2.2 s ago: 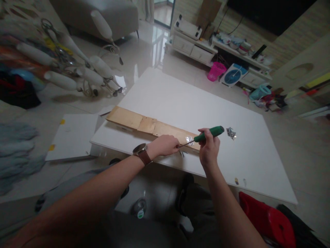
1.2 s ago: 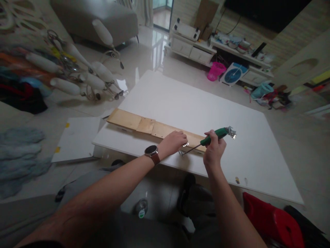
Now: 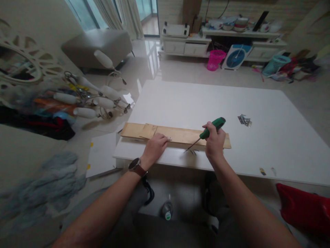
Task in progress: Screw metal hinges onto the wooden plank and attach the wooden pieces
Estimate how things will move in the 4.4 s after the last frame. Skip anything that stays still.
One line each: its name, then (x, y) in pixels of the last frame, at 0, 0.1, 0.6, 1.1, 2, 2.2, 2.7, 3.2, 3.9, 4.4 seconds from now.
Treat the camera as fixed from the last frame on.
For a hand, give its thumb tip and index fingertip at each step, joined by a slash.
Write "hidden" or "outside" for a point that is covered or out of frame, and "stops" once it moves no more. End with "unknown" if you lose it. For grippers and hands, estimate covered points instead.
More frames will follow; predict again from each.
green-handled screwdriver: (208, 132) (209, 130) (206, 122) (198, 122) (189, 124) (187, 125) (179, 122) stops
small dark screw: (186, 151) (184, 148) (174, 135) (173, 135) (172, 138) (172, 139) (170, 139) stops
right hand: (208, 121)/(204, 127) (210, 119)/(204, 125) (202, 119)/(206, 116) (193, 120)/(200, 114) (182, 126)/(188, 118) (179, 127)/(185, 119) (176, 129)/(178, 120) (174, 129)/(177, 121) (173, 130)/(176, 124) (172, 130)/(176, 125)

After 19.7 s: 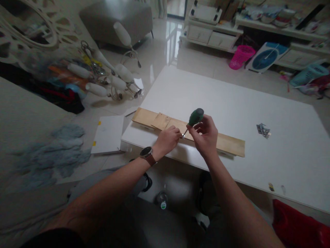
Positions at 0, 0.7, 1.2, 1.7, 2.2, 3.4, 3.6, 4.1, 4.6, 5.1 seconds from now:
right hand: (188, 126)/(194, 117) (190, 126)/(196, 117) (189, 127)/(194, 118) (187, 126)/(193, 121) (189, 127)/(194, 118) (189, 128)/(192, 120) (188, 129)/(193, 118) (189, 127)/(192, 121) (187, 126)/(193, 124) (188, 128)/(193, 118)

